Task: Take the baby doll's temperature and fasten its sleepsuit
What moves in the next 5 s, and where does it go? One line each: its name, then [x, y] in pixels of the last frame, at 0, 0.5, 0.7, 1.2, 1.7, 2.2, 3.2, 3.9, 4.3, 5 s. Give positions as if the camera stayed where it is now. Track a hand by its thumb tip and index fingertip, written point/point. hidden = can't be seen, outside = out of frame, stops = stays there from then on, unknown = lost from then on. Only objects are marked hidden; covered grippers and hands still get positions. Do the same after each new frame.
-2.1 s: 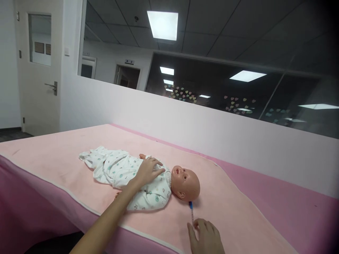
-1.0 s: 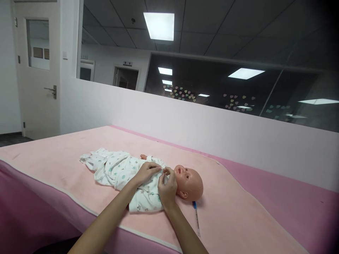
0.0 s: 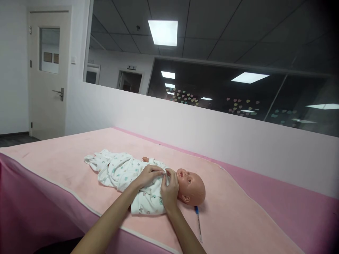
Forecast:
left hand: [164, 172]/[167, 174] [163, 172]/[167, 173] [164, 173]/[166, 174] [164, 172]/[167, 173] [160, 174]/[161, 175] [157, 174]/[158, 175] [154, 175]/[153, 174] [154, 174]/[152, 173] [150, 173]/[152, 174] [153, 176]/[153, 175]
right hand: [166, 175]/[164, 172] [166, 175]/[163, 176] [164, 176]/[162, 176] [164, 175]/[162, 176] [162, 176]/[162, 174] [164, 176]/[162, 174] [157, 177]/[154, 174] stops

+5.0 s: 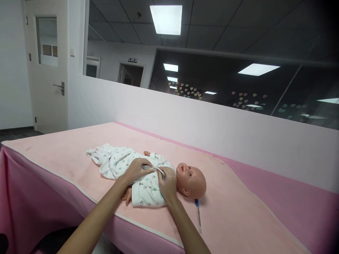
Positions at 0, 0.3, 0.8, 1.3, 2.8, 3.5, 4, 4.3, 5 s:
left hand: [154, 170]/[154, 169] [154, 167]/[154, 168] [154, 167]/[153, 168] [154, 168]/[153, 169] [139, 163]/[140, 163] [141, 167]/[143, 167] [140, 165]/[144, 165] [138, 165]/[139, 166] [173, 161]/[174, 167]
right hand: [160, 171]/[156, 171] [160, 171]/[158, 172] [160, 170]/[158, 172] [161, 171]/[158, 171] [161, 170]/[159, 172] [161, 170]/[159, 171] [161, 170]/[159, 171] [161, 170]/[159, 170] [171, 174]/[166, 165]

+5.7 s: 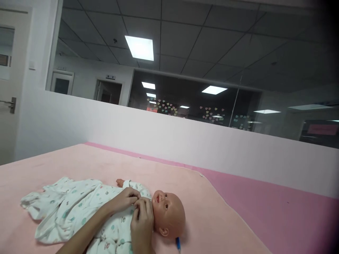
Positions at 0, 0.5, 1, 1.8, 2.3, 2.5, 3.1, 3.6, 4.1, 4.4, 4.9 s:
white patterned baby sleepsuit: [99, 214] [96, 216] [95, 220] [95, 220] [96, 220] stops
left hand: [136, 202]/[138, 206] [138, 203]/[141, 204] [139, 200]/[142, 202] [137, 204]/[141, 204] [136, 204]/[144, 197] [136, 204]/[144, 195] [129, 204]/[132, 200] [121, 214]/[126, 204] [122, 210]/[122, 205] [120, 209]/[117, 212] [120, 211]/[119, 210]
right hand: [141, 209]/[134, 208] [141, 208]/[135, 208] [140, 206]/[134, 206] [140, 208]/[135, 207] [143, 205]/[139, 205] [143, 205]/[139, 203] [135, 205]/[133, 200] [136, 207]/[132, 206] [137, 206]/[132, 206] [135, 206]/[131, 205] [132, 206]/[130, 210]

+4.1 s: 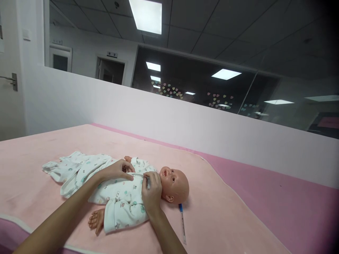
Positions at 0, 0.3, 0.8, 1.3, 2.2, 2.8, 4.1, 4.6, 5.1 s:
left hand: [134, 180]/[134, 176] [133, 179]/[130, 181] [133, 180]/[132, 180] [132, 182]/[133, 182] [131, 181]/[129, 180] [134, 177]/[131, 178] [133, 179]/[125, 181] [131, 182]/[132, 179] [132, 181]/[132, 179]

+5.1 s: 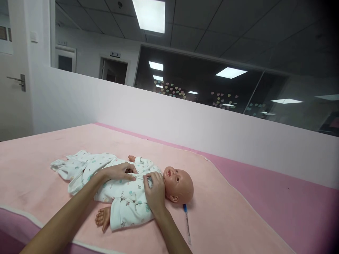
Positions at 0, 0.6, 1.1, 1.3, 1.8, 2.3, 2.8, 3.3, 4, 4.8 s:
left hand: [137, 180]/[136, 178] [137, 179]/[138, 176] [136, 179]/[139, 173] [137, 179]/[140, 173] [138, 180]/[139, 177] [139, 179]/[139, 175] [138, 180]/[139, 171] [139, 179]/[142, 175] [139, 182]/[140, 178] [138, 183]/[140, 180]

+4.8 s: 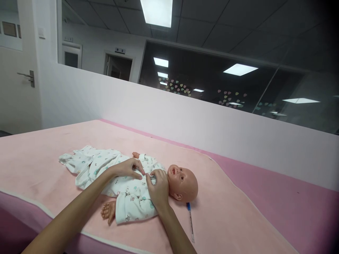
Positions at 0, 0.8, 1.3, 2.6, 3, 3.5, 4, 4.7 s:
left hand: [143, 179]/[145, 176] [127, 174]/[128, 175] [128, 173]/[129, 173] [127, 173]/[130, 172] [128, 172]/[125, 169] [126, 179]/[128, 171] [127, 180]/[129, 174] [125, 174]/[129, 171]

